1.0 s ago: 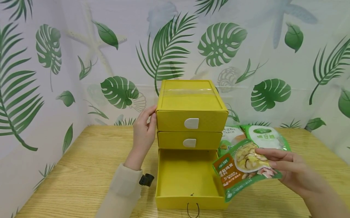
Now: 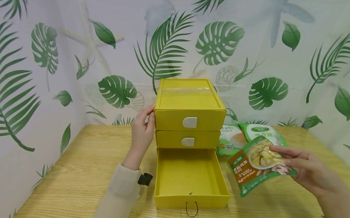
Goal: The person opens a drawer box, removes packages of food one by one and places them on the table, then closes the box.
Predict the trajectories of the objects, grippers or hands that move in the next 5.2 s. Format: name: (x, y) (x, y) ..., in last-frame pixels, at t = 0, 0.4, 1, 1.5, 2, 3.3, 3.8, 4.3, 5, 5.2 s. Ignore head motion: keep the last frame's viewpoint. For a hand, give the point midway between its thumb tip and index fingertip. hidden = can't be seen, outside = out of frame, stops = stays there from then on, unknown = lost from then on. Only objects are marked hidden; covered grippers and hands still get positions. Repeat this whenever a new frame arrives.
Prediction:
green and brown soup mix packet: (260, 165) (255, 173) (251, 179) (253, 184) (252, 186) (250, 179) stops
right hand: (274, 151) (264, 157) (259, 167) (263, 178) (261, 185) (259, 172) (245, 161) (232, 162) (204, 207) (200, 216)

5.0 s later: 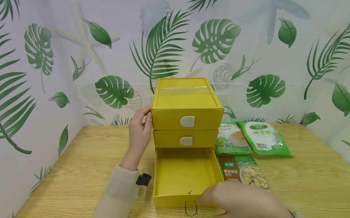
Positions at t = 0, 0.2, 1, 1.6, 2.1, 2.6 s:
yellow drawer with black loop pull: (189, 179) (189, 179) (187, 171) (186, 163) (185, 159) (184, 156)
right hand: (202, 206) (199, 215) (197, 188) (193, 168) (193, 160) (192, 156)

